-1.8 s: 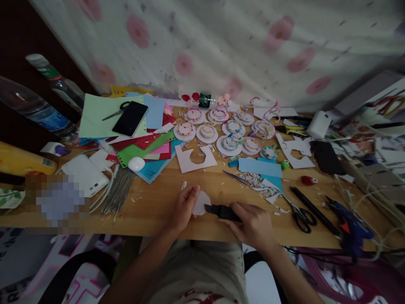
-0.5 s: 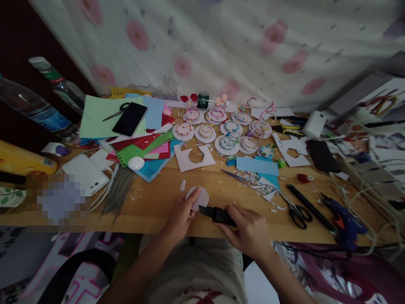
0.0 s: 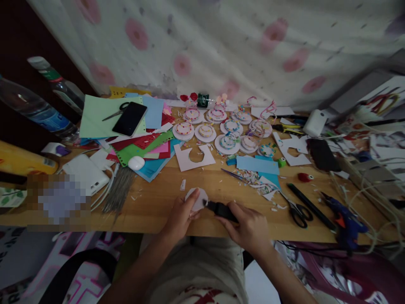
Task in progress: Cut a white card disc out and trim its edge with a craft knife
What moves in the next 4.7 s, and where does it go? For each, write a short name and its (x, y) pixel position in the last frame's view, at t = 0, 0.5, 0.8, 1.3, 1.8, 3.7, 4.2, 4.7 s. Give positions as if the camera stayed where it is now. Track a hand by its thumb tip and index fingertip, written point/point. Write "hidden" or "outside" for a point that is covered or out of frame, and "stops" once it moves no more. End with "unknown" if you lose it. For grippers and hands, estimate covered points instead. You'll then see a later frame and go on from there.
white card disc: (197, 199) (195, 204) (194, 209) (196, 208) (195, 214) hidden (196, 210) (199, 218)
black craft knife: (223, 211) (221, 218) (233, 201) (223, 222) (237, 204) (223, 224) (228, 224) (238, 209)
left hand: (201, 190)/(195, 202) (200, 193)/(196, 201) (200, 197)/(195, 203) (200, 194)/(196, 204) (198, 200)/(197, 209) unknown
right hand: (221, 212)/(229, 212) (215, 225)/(226, 224) (225, 209)/(234, 211) (218, 229)/(227, 224) (228, 206)/(234, 214) (218, 233)/(226, 231) (223, 229)/(230, 226) (230, 210)/(234, 220)

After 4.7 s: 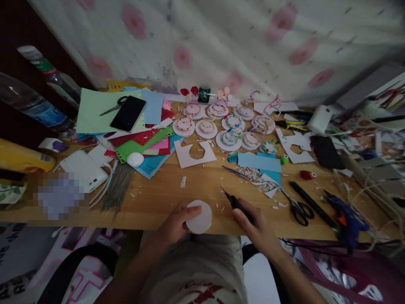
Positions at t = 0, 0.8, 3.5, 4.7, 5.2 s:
white card disc: (199, 216) (194, 201) (194, 209) (200, 209) (193, 207)
black craft knife: (239, 207) (219, 221) (223, 218) (223, 206) (220, 223)
left hand: (203, 208)/(198, 214) (197, 196)/(190, 215) (200, 202)/(193, 213) (203, 206)/(201, 209) (196, 202)/(188, 215)
right hand: (230, 208)/(234, 217) (215, 230)/(220, 227) (221, 220)/(226, 219) (213, 210)/(213, 214) (216, 229)/(224, 229)

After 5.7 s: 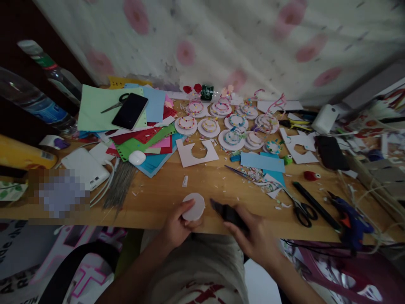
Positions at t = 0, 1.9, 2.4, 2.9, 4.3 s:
black craft knife: (230, 215) (221, 213) (224, 211) (217, 214) (217, 223)
left hand: (197, 202)/(186, 221) (200, 194)/(192, 212) stops
right hand: (224, 218)/(228, 218) (218, 220)/(224, 217) (219, 217)/(225, 214) (216, 215)/(222, 213) (216, 231)/(222, 224)

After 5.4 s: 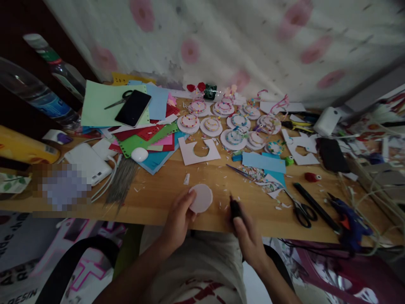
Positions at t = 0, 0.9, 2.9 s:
black craft knife: (235, 212) (234, 220) hidden
left hand: (197, 191)/(196, 202) (205, 197)/(197, 216) (206, 195)/(201, 196)
right hand: (234, 216)/(226, 216) (227, 226)/(230, 222) unknown

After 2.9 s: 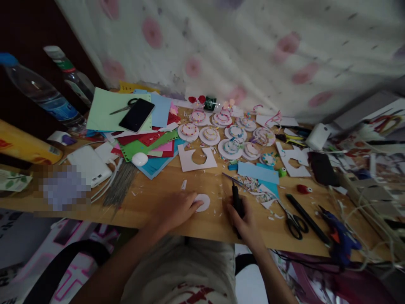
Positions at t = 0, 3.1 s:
white card disc: (201, 203) (191, 198)
black smartphone: (137, 115) (138, 139)

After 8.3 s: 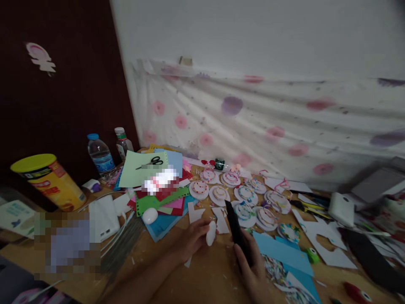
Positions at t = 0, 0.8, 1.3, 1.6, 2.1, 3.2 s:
white card disc: (211, 233) (210, 222) (211, 223) (213, 229) (207, 225) (207, 226)
black craft knife: (238, 234) (239, 235) (247, 233) (245, 230) (235, 242) (224, 242)
left hand: (210, 225)/(214, 224) (209, 223)/(209, 213) (215, 228)/(214, 217) (216, 228)/(215, 220) (210, 218)/(210, 218) (210, 219)/(211, 217)
right hand: (237, 243)/(238, 228) (239, 246)/(238, 230) (246, 244)/(246, 228) (244, 245)/(245, 230) (236, 251)/(232, 230) (234, 252)/(227, 232)

